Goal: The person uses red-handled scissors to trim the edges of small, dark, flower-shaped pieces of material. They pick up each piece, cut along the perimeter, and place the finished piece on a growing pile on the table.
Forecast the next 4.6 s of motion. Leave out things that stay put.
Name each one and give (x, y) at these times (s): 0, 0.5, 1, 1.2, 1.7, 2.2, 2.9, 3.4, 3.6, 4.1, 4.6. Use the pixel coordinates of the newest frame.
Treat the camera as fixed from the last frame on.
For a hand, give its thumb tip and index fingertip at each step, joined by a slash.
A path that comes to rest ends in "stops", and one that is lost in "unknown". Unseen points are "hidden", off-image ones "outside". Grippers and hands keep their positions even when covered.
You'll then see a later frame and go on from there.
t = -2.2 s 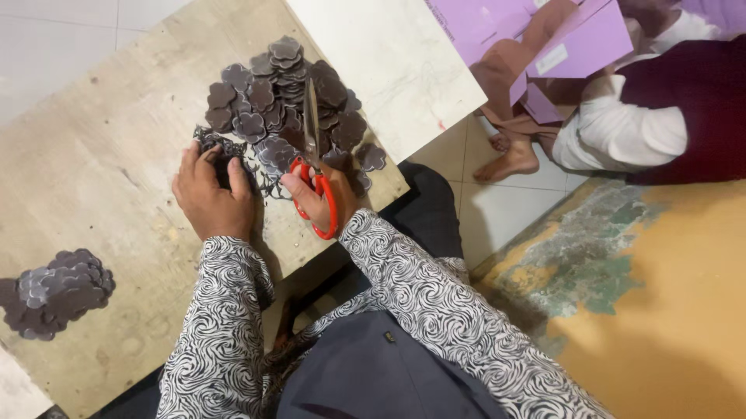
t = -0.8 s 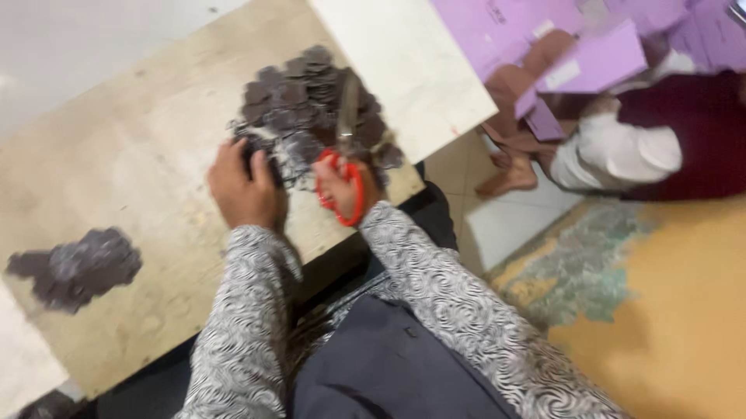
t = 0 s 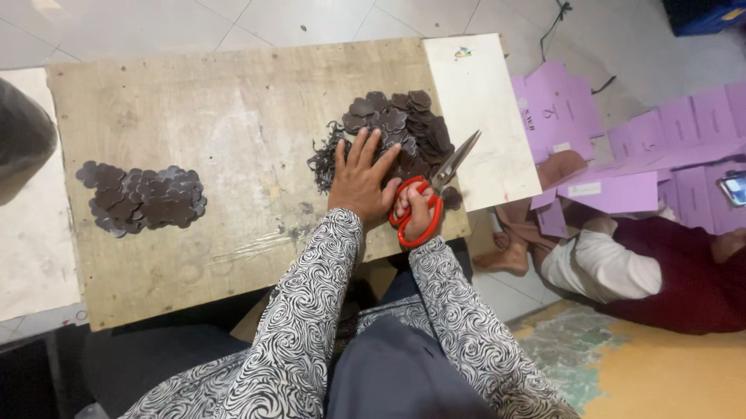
red-handled scissors: (436, 185) (431, 190) (426, 194) (429, 196) (436, 184) (430, 193) (427, 190) (426, 185) (428, 171) (467, 184) (435, 181)
dark brown flower-shaped piece: hidden hidden hidden hidden hidden hidden (347, 149) (338, 147) (365, 165) (369, 201) (345, 176)
left hand: (398, 180)/(394, 149) (346, 187)/(326, 155) (358, 191)/(342, 146) (383, 195)/(372, 169) (387, 189)/(381, 167) (379, 191)/(377, 166) (337, 151)/(339, 145) (325, 161)/(320, 132) (333, 178)/(328, 165) (289, 185)/(272, 136) (327, 188)/(328, 171)
right hand: (412, 183)/(410, 196) (406, 192)/(403, 201) (400, 195)/(398, 203) (403, 198)/(401, 205) (411, 183)/(410, 191) (403, 188)/(402, 196) (399, 185)/(399, 195) (397, 178)/(394, 190) (407, 178)/(392, 194) (389, 200)/(403, 199) (393, 204)/(385, 235)

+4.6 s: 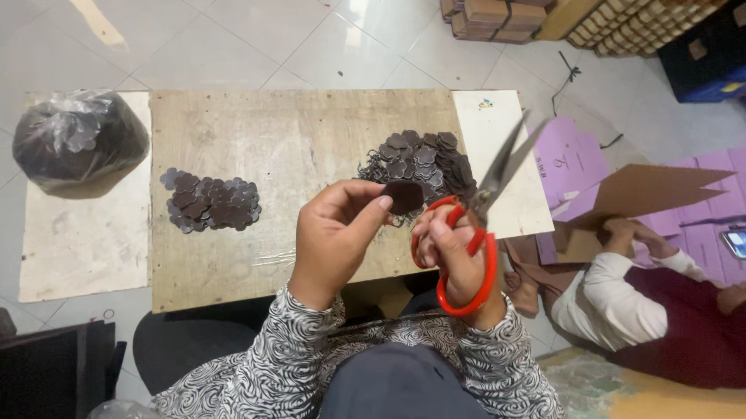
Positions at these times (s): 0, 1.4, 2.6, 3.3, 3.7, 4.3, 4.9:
red-handled scissors: (477, 206) (414, 227) (402, 237) (404, 240) (403, 241) (398, 243) (394, 246)
dark brown flower-shaped piece: (402, 197) (381, 186) (387, 184) (391, 186) (386, 188) (378, 193) (378, 202)
left hand: (387, 205)/(388, 192) (363, 190)/(353, 181) (383, 196)/(361, 192) (388, 198)/(365, 197) (382, 198)/(359, 194) (374, 203)/(350, 191) (374, 210)/(350, 189)
right hand: (440, 223)/(430, 249) (416, 253)/(388, 234) (411, 267)/(376, 250) (408, 263)/(378, 271) (407, 262)/(384, 271) (401, 270)/(384, 277) (399, 274)/(383, 280)

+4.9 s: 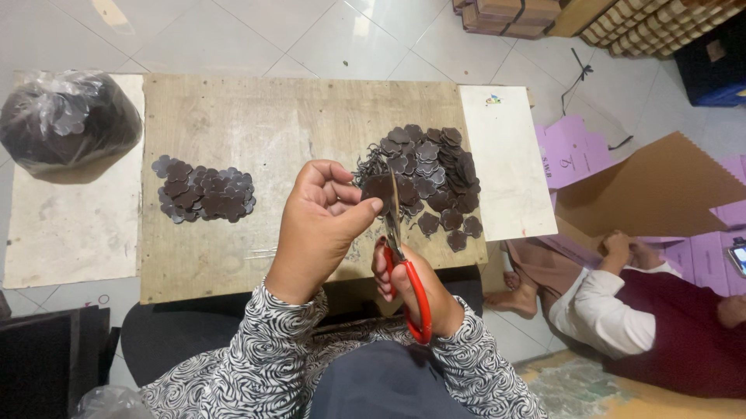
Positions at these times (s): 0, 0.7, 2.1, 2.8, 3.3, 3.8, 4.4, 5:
dark brown flower-shaped piece: (379, 193) (383, 194) (393, 214) (398, 216) (393, 215) (383, 211) (373, 203) (375, 205)
left hand: (374, 201)/(351, 178) (377, 202)/(355, 180) (388, 213)/(390, 208) (395, 216)/(391, 223) (388, 212)/(389, 214) (380, 205)/(380, 210) (370, 198)/(373, 199) (384, 206)/(380, 206)
right hand: (399, 267)/(381, 273) (401, 263)/(382, 271) (421, 273)/(377, 258) (411, 264)/(380, 258) (408, 265)/(387, 268) (407, 264)/(387, 270) (396, 263)/(386, 274) (398, 259)/(378, 265)

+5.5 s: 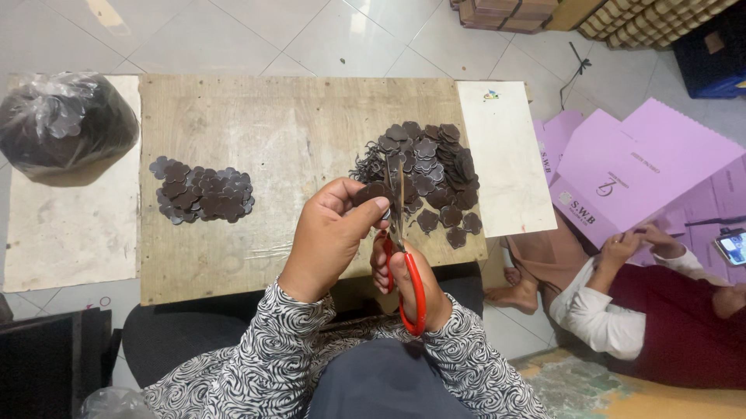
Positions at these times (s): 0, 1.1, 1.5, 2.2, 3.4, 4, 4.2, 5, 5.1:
red-handled scissors: (396, 230) (391, 203) (388, 203) (368, 225) (367, 237) (373, 231) stops
dark brown flower-shaped piece: (373, 200) (376, 165) (371, 161) (348, 180) (346, 195) (350, 191) (350, 188) (346, 185) (345, 185)
left hand: (381, 202)/(378, 202) (380, 175)/(381, 161) (378, 171)/(382, 170) (351, 187)/(355, 187) (347, 204)/(353, 209) (352, 199)/(358, 204) (350, 196)/(358, 202) (344, 192)/(350, 202) (342, 191)/(348, 203)
right hand: (398, 253)/(379, 265) (392, 224)/(375, 246) (391, 221)/(361, 237) (373, 247)/(344, 253) (371, 267)/(342, 268) (376, 254)/(347, 256) (376, 250)/(353, 261) (374, 253)/(362, 267) (374, 253)/(362, 267)

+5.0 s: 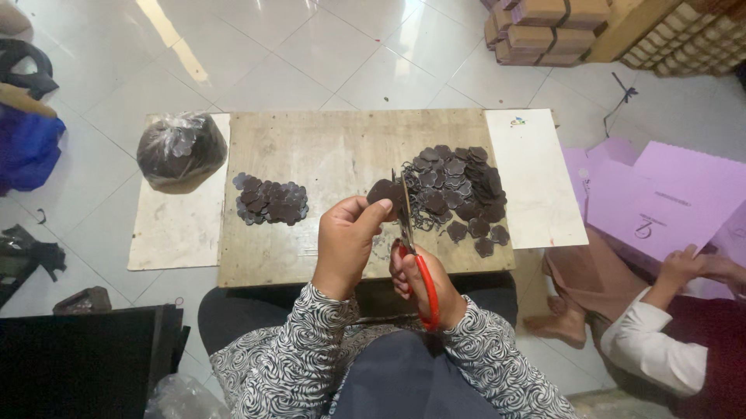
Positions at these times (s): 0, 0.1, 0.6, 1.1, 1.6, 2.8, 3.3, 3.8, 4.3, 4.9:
dark brown flower-shaped piece: (386, 198) (385, 197) (381, 197) (387, 196) (387, 201) (389, 204) (387, 203) (385, 209) (388, 210) (395, 217)
left hand: (384, 203)/(389, 212) (383, 203)/(387, 214) (377, 200)/(382, 208) (388, 204)/(392, 213) (389, 210)/(385, 224) (388, 212)/(388, 218) (386, 210)/(388, 214) (388, 216)/(387, 221) (390, 214)/(393, 213) (395, 217)/(398, 221)

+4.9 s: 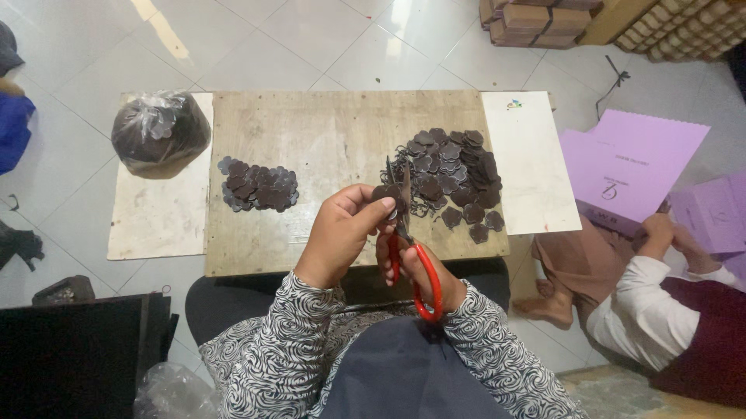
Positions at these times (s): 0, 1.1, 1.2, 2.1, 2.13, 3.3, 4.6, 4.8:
dark brown flower-shaped piece: (388, 201) (387, 202) (386, 201) (373, 196) (373, 196) (372, 194) (374, 184) (374, 186)
left hand: (388, 202)/(391, 206) (388, 201)/(389, 204) (385, 202)/(388, 203) (371, 193)/(375, 196) (370, 192)/(374, 195) (378, 195)/(374, 194) (380, 193)/(379, 190) (378, 195)/(380, 200)

